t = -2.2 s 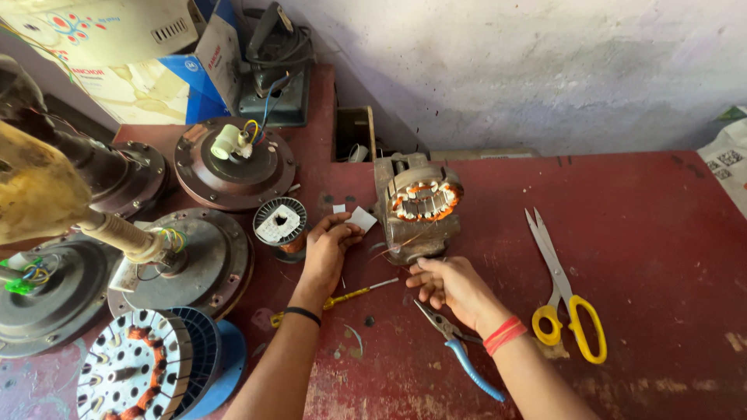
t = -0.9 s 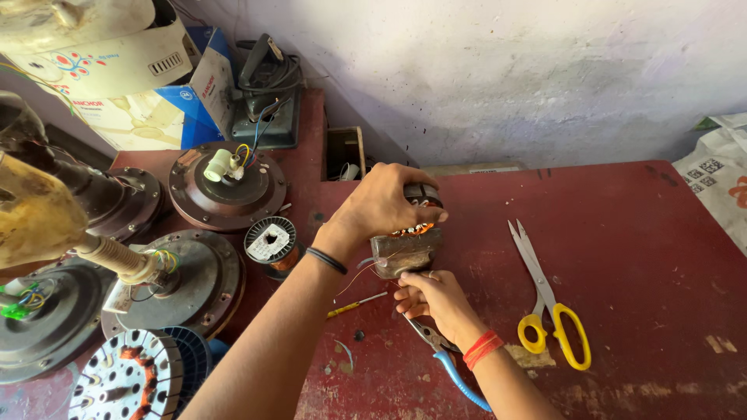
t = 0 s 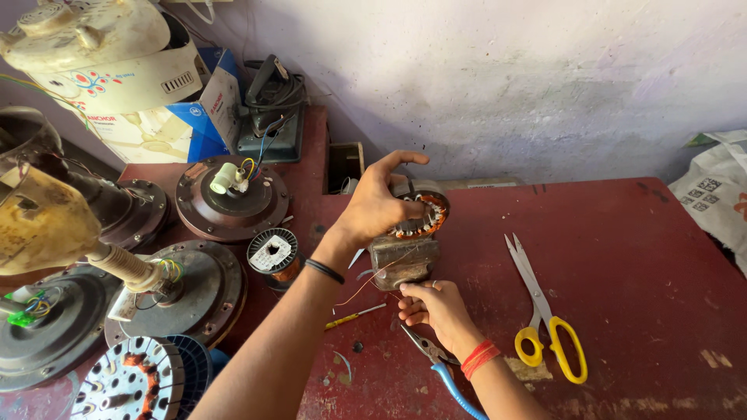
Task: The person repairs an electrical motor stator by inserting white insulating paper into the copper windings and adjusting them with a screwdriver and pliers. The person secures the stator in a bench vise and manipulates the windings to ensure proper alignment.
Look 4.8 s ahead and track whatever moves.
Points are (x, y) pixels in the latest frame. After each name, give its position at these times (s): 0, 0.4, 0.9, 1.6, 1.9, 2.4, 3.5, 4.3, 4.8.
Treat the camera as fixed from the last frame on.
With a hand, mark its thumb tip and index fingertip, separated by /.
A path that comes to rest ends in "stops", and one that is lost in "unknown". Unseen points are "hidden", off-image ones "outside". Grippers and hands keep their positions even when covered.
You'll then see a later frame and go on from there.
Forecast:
left hand: (420, 214)/(425, 163) (414, 219)/(411, 177) (417, 218)/(419, 189) (416, 225)/(424, 198) (417, 226)/(424, 198) (417, 228)/(424, 199) (416, 221)/(417, 190) stops

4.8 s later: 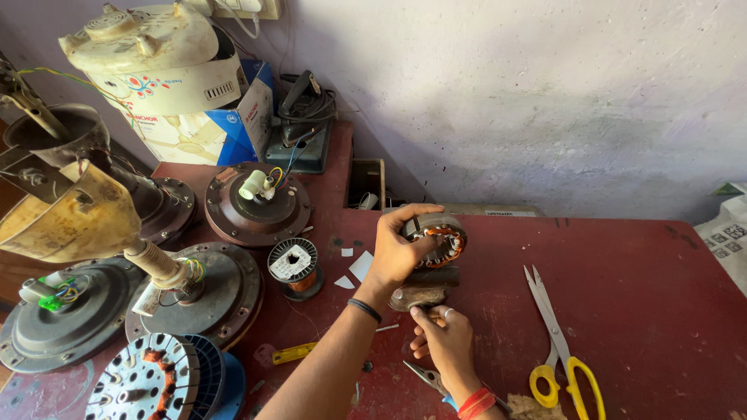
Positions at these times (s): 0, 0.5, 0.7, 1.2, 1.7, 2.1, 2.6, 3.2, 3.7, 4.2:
left hand: (436, 243)/(442, 214) (435, 245)/(445, 218) (436, 248)/(446, 218) (438, 249)/(448, 220) (440, 251)/(450, 220) (440, 255)/(452, 223) (442, 253)/(452, 220) (427, 220)/(432, 209) (405, 308)/(391, 289) (398, 296)/(379, 263)
right hand: (415, 308)/(417, 319) (416, 309)/(418, 320) (417, 307)/(416, 318) (420, 308)/(417, 322) (427, 314)/(424, 312) (426, 315)/(422, 312) (427, 311)/(415, 313) (432, 311)/(415, 317) (454, 379)/(458, 365) (440, 380)/(439, 378)

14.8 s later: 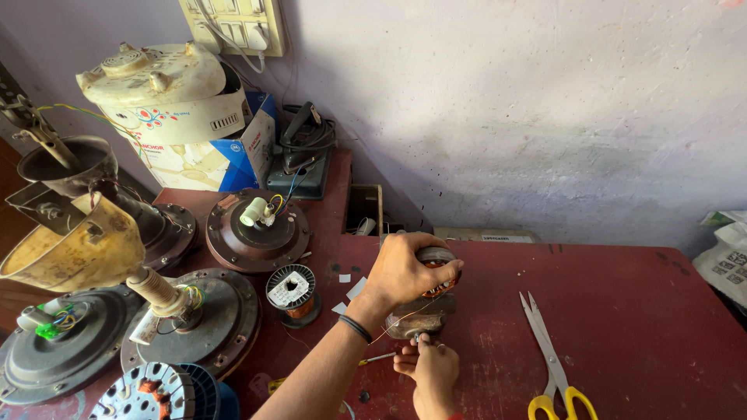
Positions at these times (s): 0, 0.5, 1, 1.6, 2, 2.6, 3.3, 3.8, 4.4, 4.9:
yellow-handled screwdriver: (363, 362) (363, 362) (363, 362) (349, 395) (407, 395) (437, 316) (410, 321) (455, 320) (461, 318) (457, 325)
right hand: (423, 335)/(413, 342) (423, 337)/(412, 342) (386, 362)/(381, 366) (332, 409)/(338, 399) (412, 395)/(412, 382) (433, 330)/(437, 320) (406, 338)/(410, 320) (446, 329)/(452, 313) (449, 308)/(494, 279) (461, 302)/(476, 301)

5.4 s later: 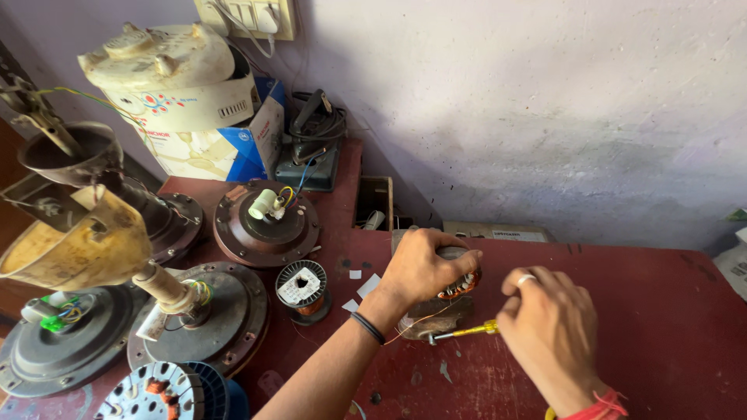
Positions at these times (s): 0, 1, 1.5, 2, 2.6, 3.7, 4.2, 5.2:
yellow-handled screwdriver: (490, 327) (508, 332) (504, 339) (506, 328) (601, 373) stops
left hand: (477, 256)/(463, 250) (476, 257)/(464, 254) (474, 258)/(460, 252) (447, 298)/(421, 246) (427, 338)/(398, 309) (414, 405)/(414, 383) (411, 331)/(386, 285) (427, 294)/(427, 279)
right hand: (514, 300)/(511, 291) (549, 312)/(554, 295) (537, 317)/(544, 322) (539, 301)/(558, 307) (630, 377)/(646, 387) (452, 340)/(449, 317) (472, 357)/(471, 340) (441, 299)/(446, 291)

